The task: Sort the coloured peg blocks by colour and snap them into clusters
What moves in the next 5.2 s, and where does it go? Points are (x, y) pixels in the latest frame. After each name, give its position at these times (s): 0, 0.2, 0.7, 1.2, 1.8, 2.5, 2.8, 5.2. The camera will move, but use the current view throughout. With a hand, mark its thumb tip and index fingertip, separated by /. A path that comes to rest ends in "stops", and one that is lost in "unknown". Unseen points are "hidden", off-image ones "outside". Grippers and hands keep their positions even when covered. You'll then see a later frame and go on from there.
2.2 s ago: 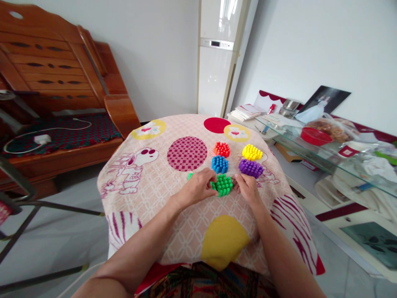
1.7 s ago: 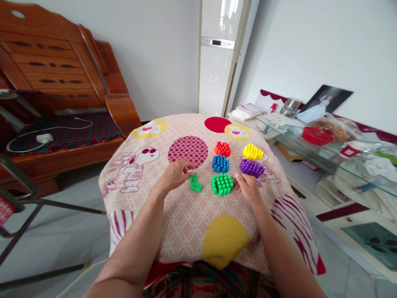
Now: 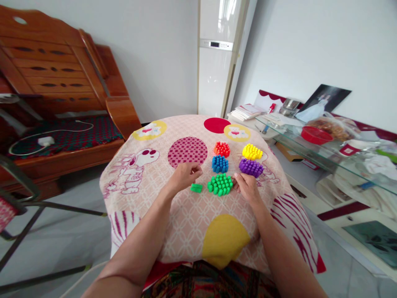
green peg block: (197, 188) (197, 188) (202, 173) (212, 169) (215, 176) (215, 175) hidden hidden
left hand: (202, 174)/(201, 177) (197, 191)/(199, 186) (201, 177)/(205, 174) (210, 173)/(214, 169) (216, 172)/(218, 174) (212, 169)/(214, 173) (212, 170)/(212, 164) unknown
right hand: (235, 174)/(233, 183) (235, 174)/(233, 184) (235, 174)/(232, 182) (236, 174)/(232, 182) (235, 174)/(234, 185) (235, 174)/(234, 184) (255, 169)/(251, 171) (210, 136)/(208, 138)

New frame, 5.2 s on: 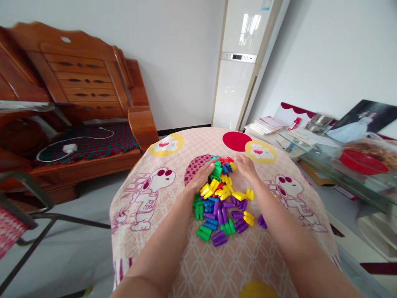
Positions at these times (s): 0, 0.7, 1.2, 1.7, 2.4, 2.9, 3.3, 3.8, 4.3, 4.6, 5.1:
pile of mixed colour peg blocks: (221, 201) (217, 200) (215, 197) (218, 197) (217, 199) (213, 202) stops
purple peg block: hidden hidden hidden (236, 170) (236, 170) (236, 170) (236, 170) (238, 163) (278, 165) (279, 167) (280, 171)
right hand: (234, 158)/(231, 158) (225, 212)/(217, 199) (215, 203)/(207, 191) (262, 179)/(263, 171) (240, 183)/(234, 174) (228, 201)/(225, 187) (240, 165)/(238, 162) (233, 168)/(229, 164) (279, 167)/(276, 166) (275, 163)/(276, 158) (207, 195)/(207, 191)

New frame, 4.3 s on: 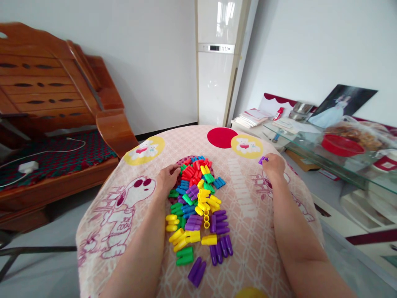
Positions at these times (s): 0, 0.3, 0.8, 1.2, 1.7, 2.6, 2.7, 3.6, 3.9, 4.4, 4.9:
purple peg block: (192, 192) (192, 192) (192, 193) (231, 160) (269, 171) stops
purple peg block: (221, 227) (221, 227) (221, 227) (221, 227) (221, 227) (221, 227) (221, 227) (220, 222) (228, 206) (238, 198) (279, 169)
right hand: (265, 160)/(262, 159) (261, 157)/(261, 152) (192, 201)/(192, 197) (229, 162)/(227, 162) (271, 167)/(269, 167) (240, 171)/(239, 177) (230, 191)/(231, 197) (219, 224)/(214, 213) (226, 208)/(220, 198) (239, 199)/(235, 191) (279, 168)/(279, 166)

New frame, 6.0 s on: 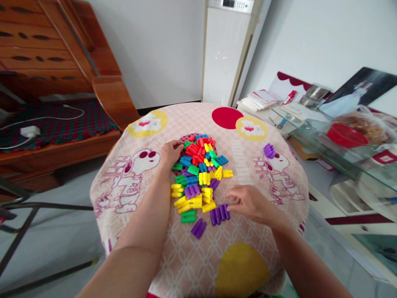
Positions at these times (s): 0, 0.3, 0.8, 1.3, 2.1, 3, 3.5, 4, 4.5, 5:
purple peg block: (225, 212) (227, 209) (249, 167) (256, 161) hidden (255, 149) (264, 148) (264, 150) (264, 150) hidden
purple peg block: (192, 191) (192, 191) (192, 191) (192, 191) (192, 191) (192, 191) (192, 191) (192, 191) (192, 186) (261, 146)
right hand: (229, 205)/(230, 203) (227, 210)/(224, 211) (250, 170)/(251, 176) (259, 160)/(257, 161) (249, 148)/(249, 147) (256, 147)/(257, 150) (268, 149)/(268, 150) (199, 190)/(200, 184) (194, 180)/(198, 182) (265, 145)/(264, 149)

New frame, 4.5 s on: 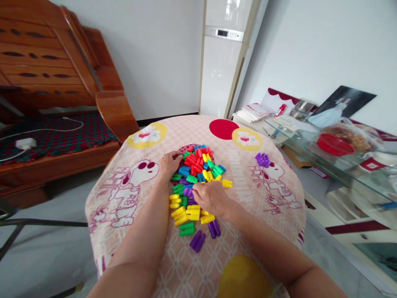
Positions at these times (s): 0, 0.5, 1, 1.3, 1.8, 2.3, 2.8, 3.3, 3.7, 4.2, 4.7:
purple peg block: (192, 196) (257, 156) (259, 157) (260, 161) hidden hidden hidden hidden hidden hidden hidden
purple peg block: hidden hidden hidden (186, 182) (185, 179) (259, 158) (265, 164) (264, 165) hidden hidden hidden
purple peg block: (213, 194) (213, 194) (213, 194) (213, 194) (213, 194) (213, 194) (213, 194) (213, 194) (203, 207) (204, 209) (212, 195)
left hand: (180, 157)/(183, 154) (180, 157)/(183, 153) (181, 157)/(183, 154) (179, 156)/(183, 154) (170, 150)/(178, 151) (174, 152)/(180, 152) stops
right hand: (193, 190)/(197, 193) (260, 155)/(260, 158) (255, 157)/(256, 157) (204, 173)/(204, 175) (186, 179)/(187, 179) (261, 159)/(258, 157) (267, 166)/(267, 163) (218, 192)/(212, 194) (207, 203)/(205, 206) (205, 217)/(203, 211) (212, 197)/(215, 195)

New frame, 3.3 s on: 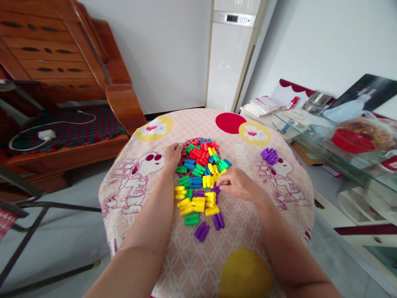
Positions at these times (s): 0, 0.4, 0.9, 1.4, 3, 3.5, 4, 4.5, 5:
purple peg block: (198, 193) (198, 193) (198, 193) (198, 193) (198, 193) (198, 193) (197, 194) (196, 196) (225, 173)
purple peg block: (216, 190) (207, 199) (208, 202) (217, 188) stops
right hand: (223, 185)/(217, 187) (212, 196)/(210, 198) (210, 209)/(208, 204) (217, 190)/(220, 188) unknown

